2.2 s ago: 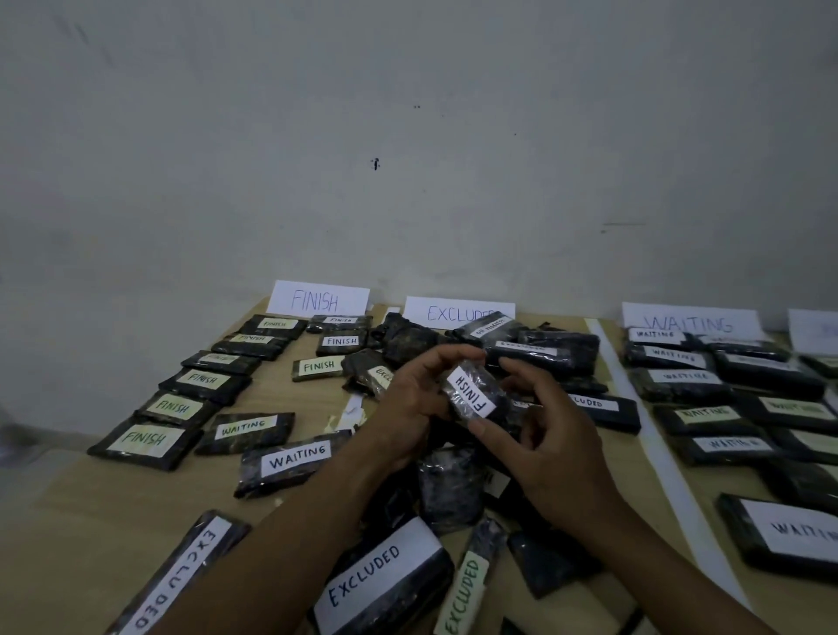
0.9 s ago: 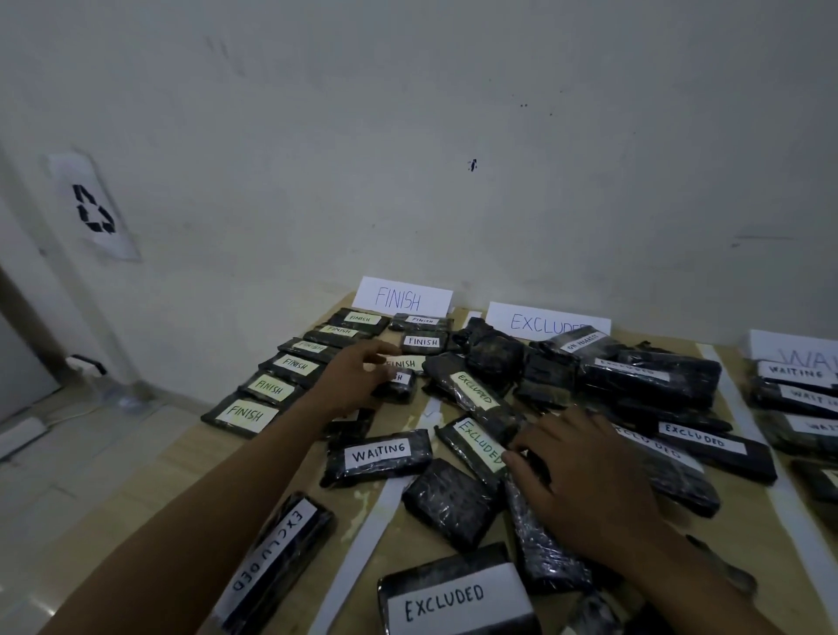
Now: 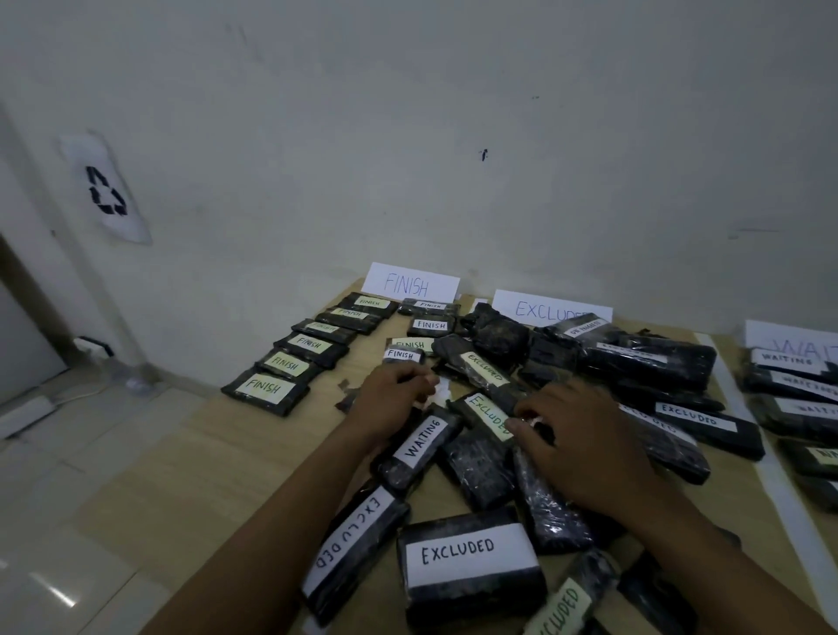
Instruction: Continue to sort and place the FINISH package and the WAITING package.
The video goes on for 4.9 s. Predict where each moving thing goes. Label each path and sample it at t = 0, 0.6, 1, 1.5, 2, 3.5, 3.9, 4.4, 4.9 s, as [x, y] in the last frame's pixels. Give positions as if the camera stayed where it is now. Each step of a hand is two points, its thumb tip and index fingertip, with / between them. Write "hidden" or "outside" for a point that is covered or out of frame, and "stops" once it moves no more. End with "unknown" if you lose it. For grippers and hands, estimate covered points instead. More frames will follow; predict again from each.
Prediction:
black package with white WAITING label: [418, 446] [404, 455] [553, 387] outside outside hidden hidden outside outside
black package with yellow WAITING label: [377, 403] [386, 411] [381, 406] hidden hidden [401, 400] [508, 381] outside outside
left hand: [429, 375]/[437, 383] [385, 390]/[390, 390] [503, 382]/[507, 374] outside outside [406, 435]/[394, 381] [514, 425]/[501, 342] outside outside/[797, 585]
right hand: [510, 415]/[515, 418] [422, 457]/[388, 421] [540, 418]/[530, 347] outside outside [559, 529]/[546, 501] [609, 498]/[589, 480] outside outside

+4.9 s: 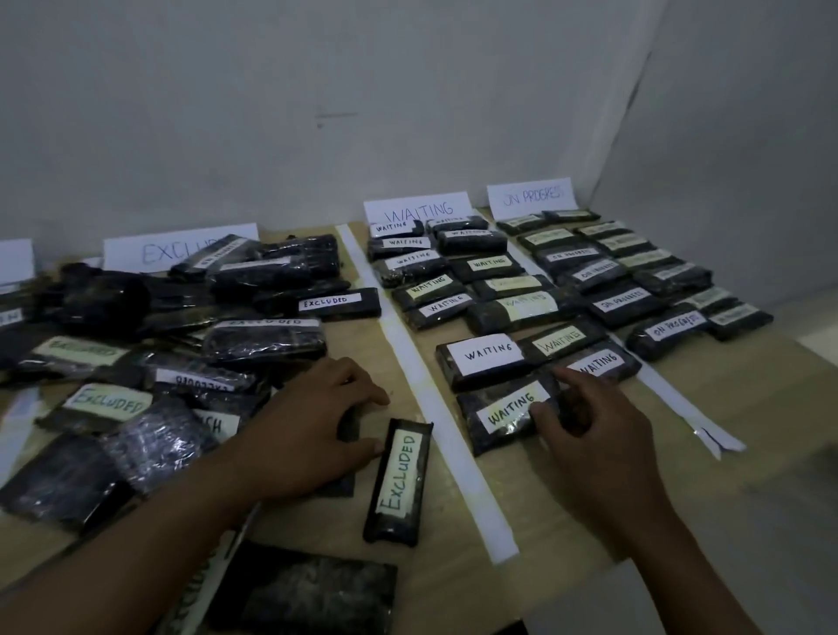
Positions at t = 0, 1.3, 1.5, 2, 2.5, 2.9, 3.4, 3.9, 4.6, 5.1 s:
black package with yellow WAITING label: [512, 410] [470, 418] [500, 401] [500, 401] [500, 401] [500, 401] [500, 401] [500, 401] hidden hidden
wide black package with white EXCLUDED label: [264, 340] [264, 340] [261, 339] [278, 336] [307, 315] [296, 307] [307, 304] stops
narrow black package with white EXCLUDED label: [199, 381] [199, 381] [199, 380] [201, 377] [213, 368] [209, 366] [238, 351] [228, 345] [243, 345] [245, 345]
square black package with white FINISH label: [105, 301] [105, 301] [105, 301] [105, 301] [105, 301] [105, 301] [105, 301] [103, 299] [85, 272] [90, 313]
left hand: [392, 446]/[396, 398] [369, 382]/[381, 357] [239, 326]/[253, 307] [165, 376]/[163, 359] [163, 384]/[154, 353] [169, 379]/[165, 351] [154, 368]/[159, 355] [78, 317]/[79, 305] [1, 248]/[48, 235] [73, 301]/[76, 289]
right hand: [536, 402]/[547, 365] [444, 415]/[437, 386] [337, 386]/[325, 344] [273, 331]/[274, 307] [318, 314]/[343, 266] [247, 337]/[258, 325] [255, 383]/[275, 347] [219, 374]/[244, 341] [248, 370]/[256, 336] [256, 374]/[260, 337]

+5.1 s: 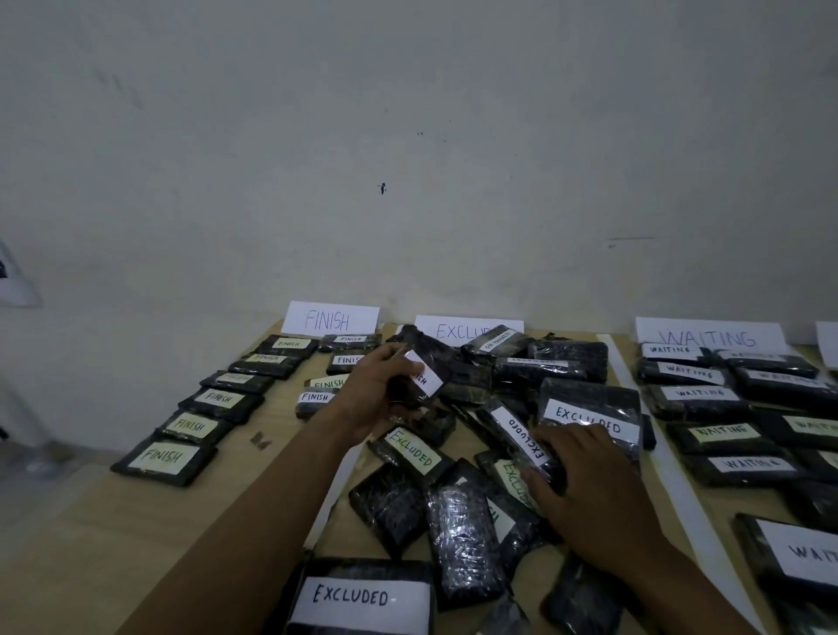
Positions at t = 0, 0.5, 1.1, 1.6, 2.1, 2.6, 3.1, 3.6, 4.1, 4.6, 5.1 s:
small black package with white FINISH label: [316, 403] [316, 403] [316, 403] [316, 403] [316, 403] [316, 403] [322, 403] [303, 343] [315, 350] stops
narrow black package with white EXCLUDED label: [520, 439] [481, 417] stops
square black package with white FINISH label: [415, 374] [274, 363] [280, 451] [290, 443] stops
left hand: [419, 368]/[421, 359] [273, 351]/[257, 354] [278, 433]/[283, 419] [304, 413]/[279, 396] [300, 383]/[310, 378] [347, 365]/[348, 368] [334, 406]/[336, 386] [311, 351]/[301, 327] [328, 358]/[316, 341] [343, 379]/[342, 369] [323, 381]/[328, 372]
right hand: [524, 470]/[533, 435] [469, 460]/[477, 437] [475, 461]/[483, 452] [474, 460]/[481, 453] [471, 459]/[476, 456] [471, 462]/[476, 457] [471, 464]/[476, 461] [471, 460]/[476, 456] [472, 462]/[475, 457] stops

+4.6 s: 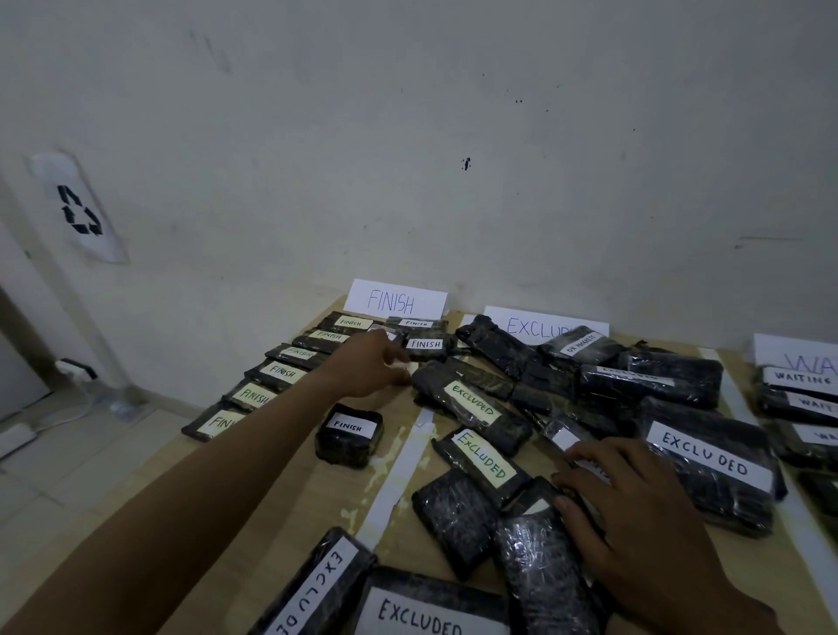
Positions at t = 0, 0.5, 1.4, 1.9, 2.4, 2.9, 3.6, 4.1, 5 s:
square black package with white FINISH label: [350, 435] [350, 435] [366, 360] [391, 350] [356, 362] stops
small black package with yellow EXCLUDED label: [477, 374] [477, 374] [477, 374] [477, 374] [492, 380] [465, 330] [467, 354] [488, 357] [483, 375]
long black package with white EXCLUDED label: [498, 346] [498, 346] [498, 346] [498, 346] [498, 346] [498, 346] [498, 346] [498, 346] [514, 335]
left hand: [408, 368]/[407, 357] [389, 370]/[395, 361] [371, 373]/[364, 343] [412, 360]/[405, 342] [498, 386]/[506, 373] [453, 310]/[460, 313] [434, 344]/[441, 341] [465, 341]/[465, 334] [493, 330]/[508, 323]
right hand: [562, 489]/[562, 482] [562, 493]/[562, 488] [566, 492]/[565, 484] [567, 494]/[565, 487] [571, 492]/[568, 489] [570, 496]/[569, 489] [574, 497]/[568, 486] [581, 491]/[575, 481] [578, 486]/[573, 479]

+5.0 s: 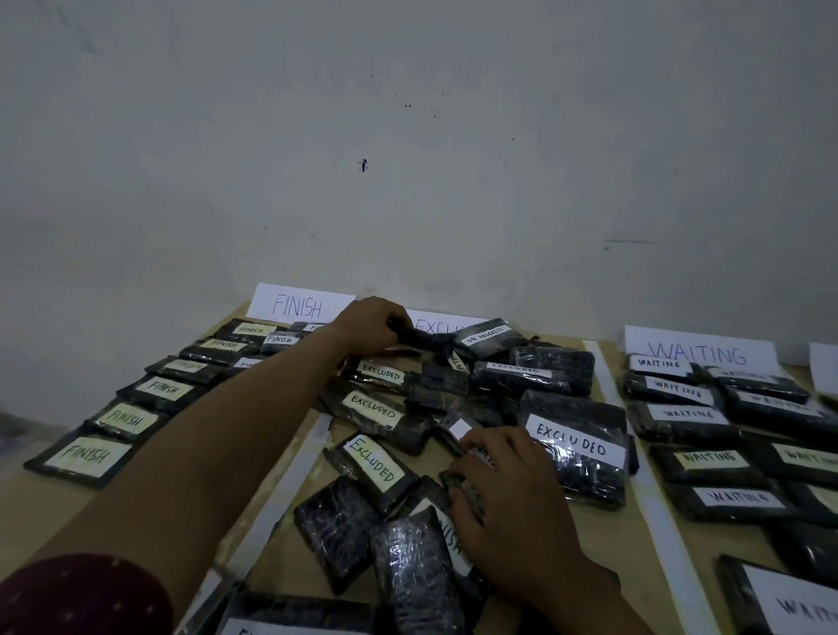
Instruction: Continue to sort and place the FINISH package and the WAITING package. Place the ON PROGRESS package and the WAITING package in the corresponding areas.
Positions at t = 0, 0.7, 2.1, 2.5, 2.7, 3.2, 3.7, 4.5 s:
wide black package with white EXCLUDED label: [575, 444] [575, 444] [575, 444] [575, 444] [575, 444] [575, 444] [589, 457] [543, 522]
long black package with white EXCLUDED label: [416, 336] [398, 353] stops
black package with white ON PROGRESS label: [487, 338] [487, 338] [651, 437] outside outside outside outside outside
left hand: [394, 333]/[409, 325] [398, 331]/[406, 329] [636, 438]/[680, 432] outside outside outside [595, 472]/[609, 470] [508, 456]/[513, 418]
right hand: [455, 482]/[454, 476] [456, 484]/[453, 478] [735, 486]/[725, 444] outside unknown

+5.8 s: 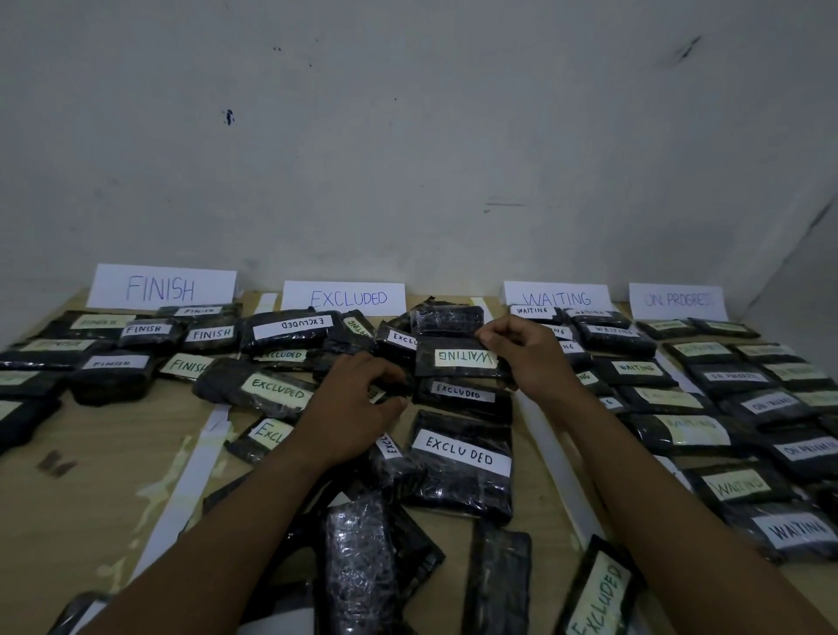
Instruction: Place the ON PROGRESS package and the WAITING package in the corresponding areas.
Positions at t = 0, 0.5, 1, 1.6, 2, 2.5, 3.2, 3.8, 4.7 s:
black package with green-lettered WAITING label: [461, 357] [470, 367] [477, 369] [618, 470] outside outside outside outside hidden
left hand: [404, 394]/[406, 375] [410, 383]/[408, 377] [419, 392]/[415, 385] [517, 468]/[513, 464] [570, 563]/[557, 540] [573, 567]/[552, 551] [559, 545]/[559, 542] [555, 536]/[567, 544] [574, 535]/[579, 532]
right hand: [483, 332]/[477, 337] [475, 383]/[466, 348] [469, 388]/[501, 317] [618, 437]/[648, 409] outside outside outside outside outside

